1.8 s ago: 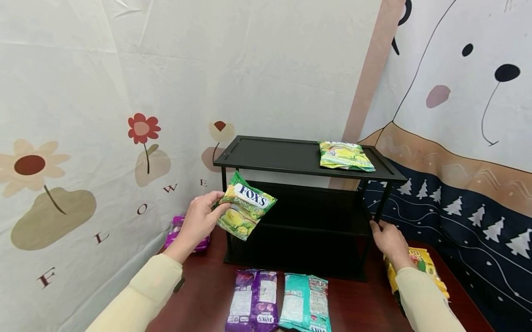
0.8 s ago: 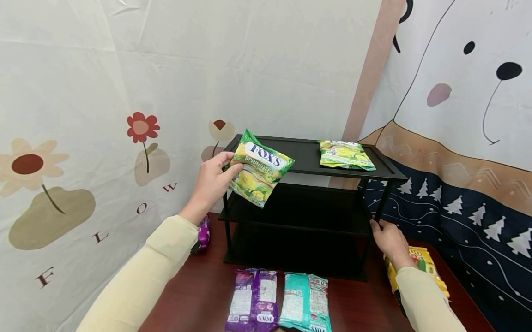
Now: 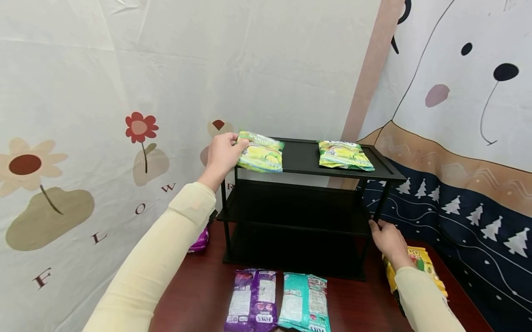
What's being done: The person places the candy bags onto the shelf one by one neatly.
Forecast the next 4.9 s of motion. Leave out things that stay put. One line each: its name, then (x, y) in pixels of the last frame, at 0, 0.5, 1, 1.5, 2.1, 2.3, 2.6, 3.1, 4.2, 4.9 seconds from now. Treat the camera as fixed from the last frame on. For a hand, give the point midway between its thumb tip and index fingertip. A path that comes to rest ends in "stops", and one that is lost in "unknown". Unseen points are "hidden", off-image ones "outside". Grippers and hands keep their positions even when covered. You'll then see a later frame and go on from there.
green Fox's candy bag: (260, 152) (260, 155) (259, 156) (259, 156) (261, 155) (263, 154) (265, 153) (268, 150) stops
left hand: (237, 137) (239, 136) (243, 154) (243, 163) (245, 165) (248, 164) (251, 163) (258, 166) (262, 166) (263, 166)

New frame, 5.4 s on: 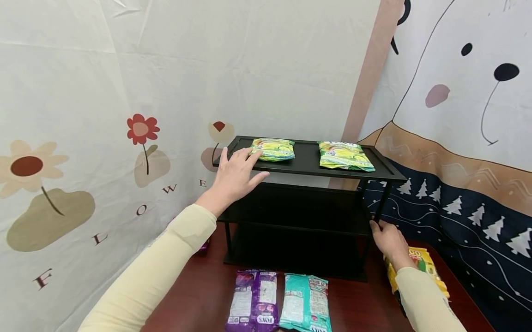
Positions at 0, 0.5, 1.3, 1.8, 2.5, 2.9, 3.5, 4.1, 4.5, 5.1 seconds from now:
left hand: (257, 162) (246, 158) (215, 159) (201, 173) (197, 202) (199, 229) (222, 275) (234, 289) (231, 290) (227, 281)

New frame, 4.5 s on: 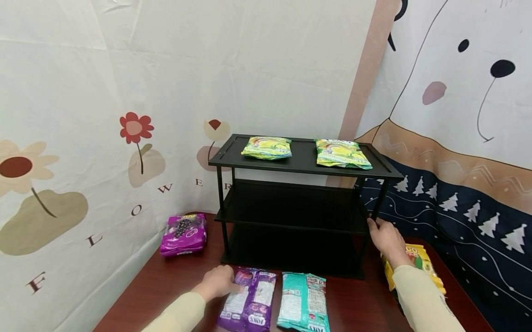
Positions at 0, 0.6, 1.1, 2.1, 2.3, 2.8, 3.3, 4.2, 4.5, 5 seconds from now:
purple Fox's Berries candy bag: (249, 299) (245, 296) (236, 283) (242, 260) (243, 262) (230, 295) (231, 296) (236, 303) (234, 300) (232, 296)
left hand: (228, 291) (224, 281) (224, 262) (230, 253) (230, 255) (225, 258) (228, 282) (235, 291) (237, 295) (237, 296)

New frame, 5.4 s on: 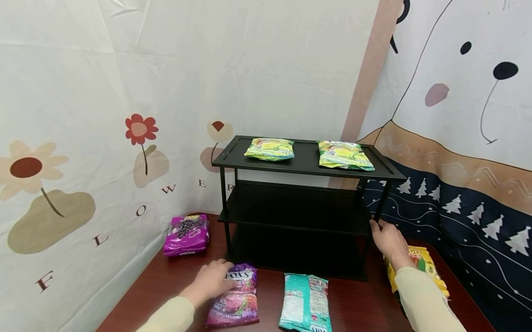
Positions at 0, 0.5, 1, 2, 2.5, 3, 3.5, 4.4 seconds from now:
purple Fox's Berries candy bag: (234, 295) (234, 296) (234, 296) (236, 296) (238, 296) (239, 295) (241, 290) (247, 266)
left hand: (226, 277) (213, 279) (213, 289) (219, 289) (221, 287) (221, 284) (225, 275) (228, 255)

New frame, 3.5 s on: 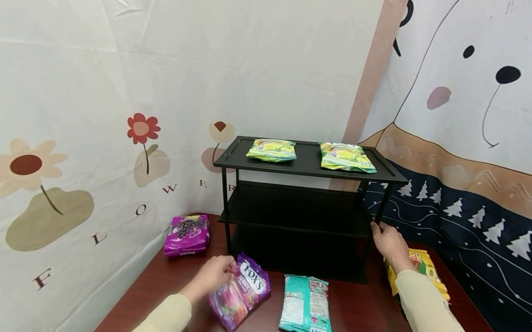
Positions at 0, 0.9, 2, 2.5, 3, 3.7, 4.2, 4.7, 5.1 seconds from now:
purple Fox's Berries candy bag: (241, 290) (248, 267) (256, 241) (261, 227) (264, 213) stops
left hand: (225, 276) (229, 256) (236, 230) (240, 217) (242, 207) (242, 200) (251, 211) (257, 232) (252, 227)

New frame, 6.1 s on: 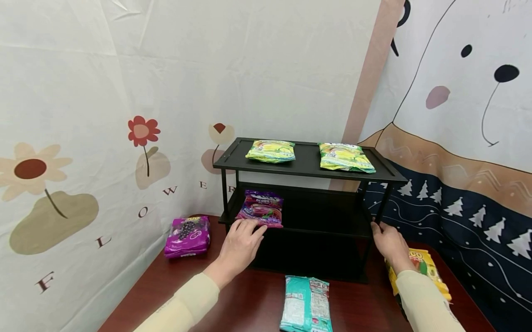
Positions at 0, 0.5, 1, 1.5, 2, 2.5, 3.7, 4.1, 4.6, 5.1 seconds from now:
left hand: (257, 232) (258, 231) (261, 231) (263, 231) (265, 232) (263, 231) (247, 219) (236, 214) (218, 209) (218, 207)

